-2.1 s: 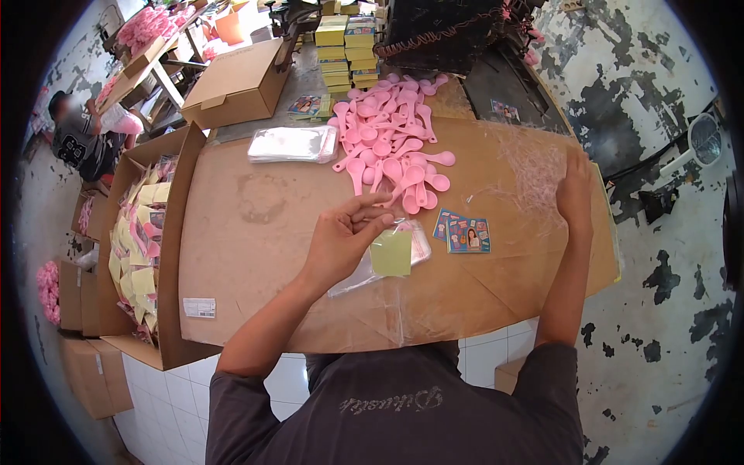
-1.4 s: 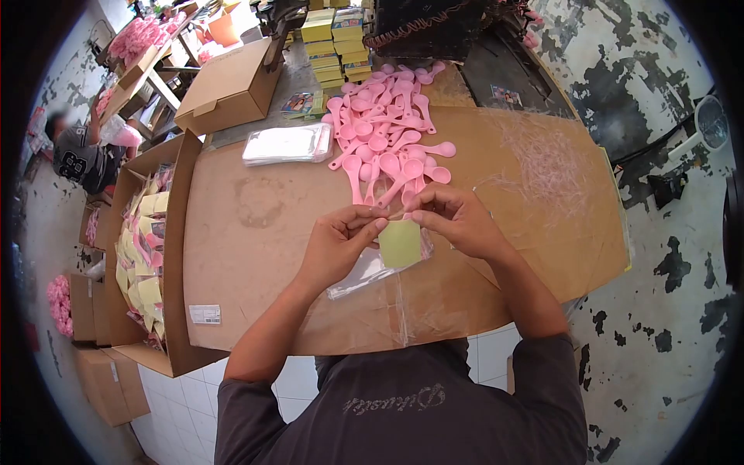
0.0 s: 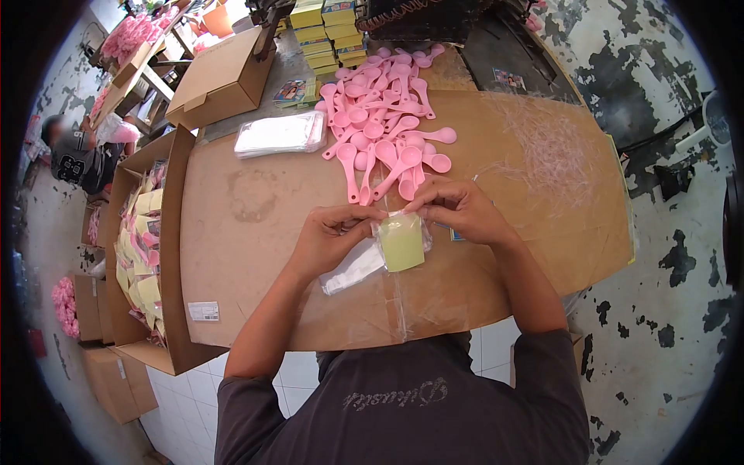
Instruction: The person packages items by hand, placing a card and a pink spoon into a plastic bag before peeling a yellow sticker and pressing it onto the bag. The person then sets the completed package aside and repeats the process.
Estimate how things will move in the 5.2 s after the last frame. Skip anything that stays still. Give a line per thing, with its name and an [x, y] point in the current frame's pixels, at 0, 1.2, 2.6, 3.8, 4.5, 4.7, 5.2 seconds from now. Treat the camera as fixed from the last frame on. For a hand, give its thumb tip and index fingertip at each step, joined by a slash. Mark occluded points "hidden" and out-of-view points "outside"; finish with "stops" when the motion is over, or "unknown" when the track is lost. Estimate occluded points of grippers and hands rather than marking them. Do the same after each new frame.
clear bag packed with card and spoon: [401, 241] [390, 251] hidden hidden hidden hidden hidden
clear plastic bag: hidden [354, 281] [367, 241] [374, 252] stops
blue picture card with yellow back: [479, 226] [479, 226] [423, 237] [391, 231] [371, 256] stops
pink plastic spoon: hidden hidden hidden hidden [432, 158] [443, 171] [433, 206]
left hand: [369, 225]/[380, 217] [369, 253]/[368, 238] [359, 209]/[364, 199] [381, 230]/[383, 207] [374, 222]/[376, 207] [372, 221]/[373, 205] [383, 236]/[383, 214]
right hand: [419, 214]/[410, 210] [412, 250]/[393, 210] [441, 231]/[436, 217] [416, 215]/[407, 198] [443, 163]/[440, 146] [462, 175]/[451, 173] [459, 161]/[453, 173]

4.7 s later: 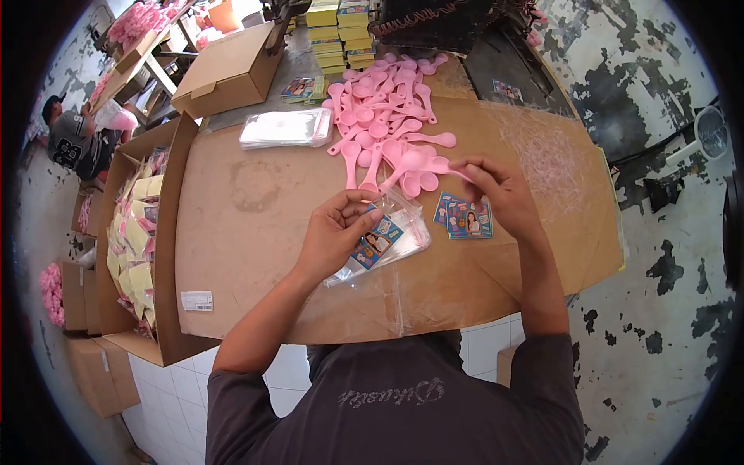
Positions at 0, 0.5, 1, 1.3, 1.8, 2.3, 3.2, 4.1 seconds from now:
clear plastic bag: [372, 244] [376, 247] [383, 250] [379, 254] [374, 259] [372, 262] [403, 246] [390, 246]
blue picture card with yellow back: [375, 241] [380, 244] [385, 252] [379, 259] [366, 274] [361, 280] [403, 268] [390, 258]
pink plastic spoon: [448, 169] [435, 201] [418, 205] [404, 206] [394, 216] [374, 249] [408, 236] [392, 233]
left hand: [378, 213]/[378, 198] [387, 229]/[387, 208] [390, 229]/[394, 214] [384, 223]/[386, 208] [381, 220]/[387, 213] [381, 221]/[388, 212] [404, 226]/[409, 190] [392, 221]/[396, 199]
right hand: [465, 173]/[454, 171] [462, 160]/[456, 172] [439, 166]/[442, 163] [427, 176]/[428, 167] [419, 195]/[418, 182] [416, 221]/[404, 205] [436, 206]/[428, 191] [524, 183]/[518, 187]

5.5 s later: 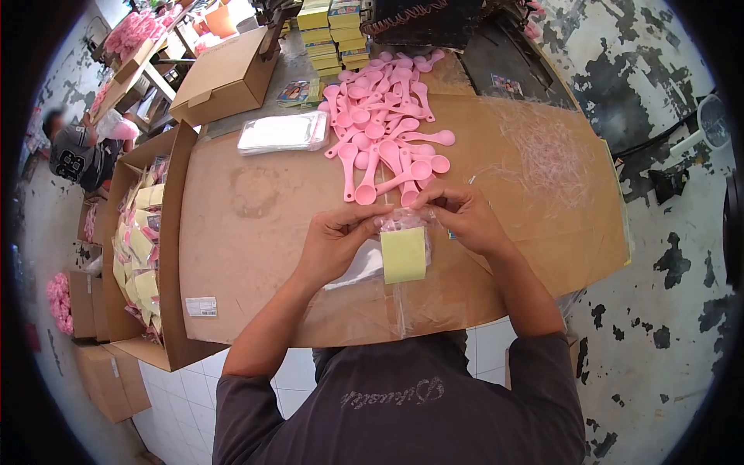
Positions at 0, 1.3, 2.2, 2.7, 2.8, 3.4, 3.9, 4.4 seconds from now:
clear plastic bag: [403, 246] [315, 258] hidden hidden hidden hidden hidden hidden
blue picture card with yellow back: [403, 255] [320, 264] hidden hidden hidden hidden hidden hidden
pink plastic spoon: [402, 223] [287, 236] hidden hidden hidden hidden hidden hidden
clear plastic bag: hidden [379, 247] [380, 250] [374, 248] [374, 247] [364, 256] stops
blue picture card with yellow back: [467, 223] [467, 223] [469, 209] [415, 257] [417, 254] [432, 191] [406, 234] [375, 242]
left hand: [377, 220]/[388, 207] [287, 252]/[293, 233] [376, 231]/[374, 222] [373, 226]/[372, 222] [369, 222]/[369, 211] [379, 226]/[376, 195] stops
right hand: [422, 212]/[415, 205] [453, 219]/[450, 201] [483, 210]/[483, 197] [428, 254]/[423, 247] [427, 252]/[422, 244] [446, 185]/[445, 169] [416, 221]/[406, 206] [397, 231]/[394, 215]

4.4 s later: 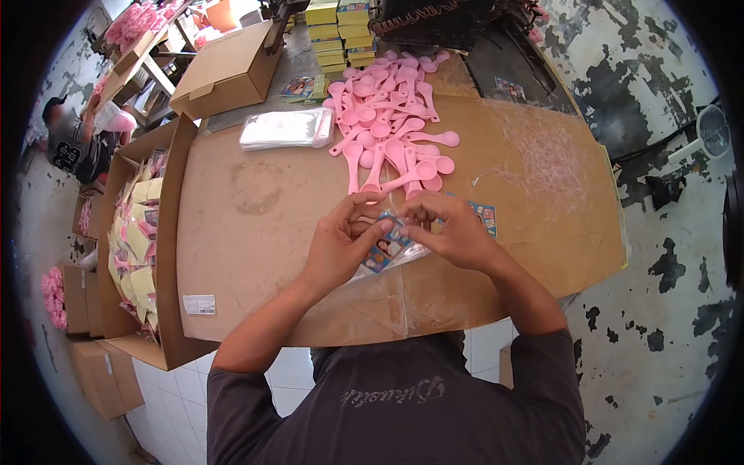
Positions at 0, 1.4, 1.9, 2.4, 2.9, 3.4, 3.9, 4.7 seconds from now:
clear plastic bag: [374, 253] [379, 246] [390, 261] [396, 228] [407, 260] [393, 252] [403, 248] [407, 249]
blue picture card with yellow back: [385, 242] [381, 252] [390, 273] [398, 275] [406, 278] [393, 262] [403, 255] [407, 255]
pink plastic spoon: [409, 177] [394, 211] [387, 267] [407, 224] [414, 240] [395, 234] [401, 226] [405, 224]
left hand: [387, 224]/[382, 196] [383, 222]/[389, 210] [391, 235]/[402, 210] [409, 233]/[408, 184] [404, 236]/[406, 196] [387, 229]/[392, 205] [385, 220]/[390, 200] [381, 228]/[392, 220]
right hand: [404, 231]/[402, 215] [413, 192]/[408, 167] [416, 236]/[411, 223] [435, 200]/[436, 191] [423, 219]/[421, 200] [519, 188]/[517, 187] [454, 225]/[449, 199] [429, 225]/[417, 221]

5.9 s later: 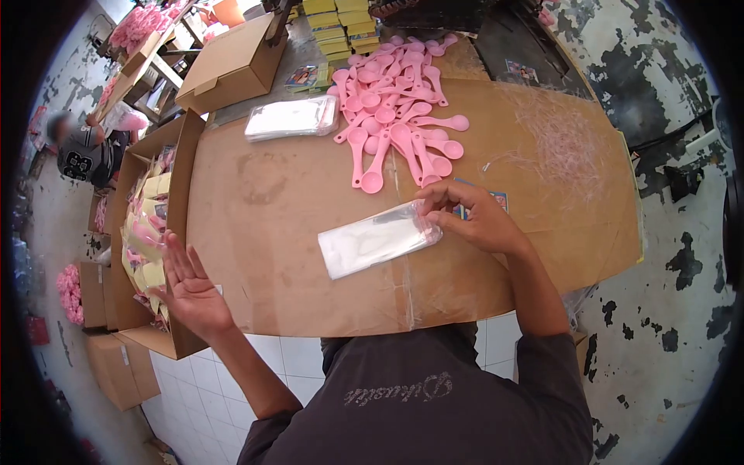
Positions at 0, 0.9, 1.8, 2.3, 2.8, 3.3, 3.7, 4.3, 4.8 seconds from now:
blue picture card with yellow back: [491, 203] [478, 210] [418, 236] [411, 241] [422, 195] [390, 227] [367, 236] [372, 242] [354, 262]
pink plastic spoon: [424, 164] [424, 164] [424, 164] [424, 164] [424, 164] [424, 164] [425, 172] [404, 182] [371, 225]
left hand: [150, 280]/[160, 245] outside [365, 200]/[367, 198] [357, 203]/[361, 196] [375, 210]/[380, 193] [389, 224]/[393, 201] [378, 212]/[380, 193] [385, 218]/[390, 197] [375, 207]/[385, 201]
right hand: [431, 217]/[420, 198] [497, 203]/[496, 185] [430, 232]/[419, 221] [426, 238]/[414, 225] [439, 194]/[433, 172] [403, 216]/[397, 203] [422, 156]/[418, 143] [419, 143]/[419, 130] [410, 193]/[403, 176]

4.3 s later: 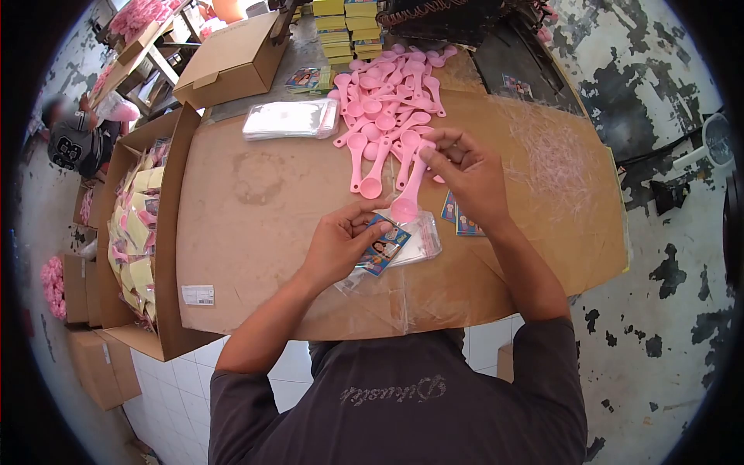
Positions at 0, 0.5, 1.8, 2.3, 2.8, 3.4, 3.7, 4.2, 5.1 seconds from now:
clear plastic bag: [374, 252] [369, 252] [402, 260] [384, 258] [394, 251] [401, 246] [402, 246] [406, 246] [213, 218]
blue picture card with yellow back: [381, 246] [365, 266] [403, 280] [384, 271] [395, 262] [401, 251] [403, 251] [408, 250] [214, 222]
pink plastic spoon: [410, 189] [376, 230] [413, 251] [390, 243] [398, 230] [400, 220] [403, 219] [410, 219] [230, 207]
left hand: [386, 224]/[390, 203] [376, 212]/[385, 206] [401, 234]/[406, 202] [384, 232]/[390, 205] [387, 222]/[392, 199] [387, 224]/[392, 212] [384, 223]/[392, 211] [386, 228]/[395, 217] [197, 236]/[205, 219]
right hand: [425, 152]/[425, 139] [412, 200]/[405, 183] [422, 214]/[420, 202] [513, 198]/[515, 203] [513, 175]/[513, 154] [418, 222]/[412, 212] [425, 218]/[415, 213] [430, 223]/[420, 219] [485, 205]/[485, 182]

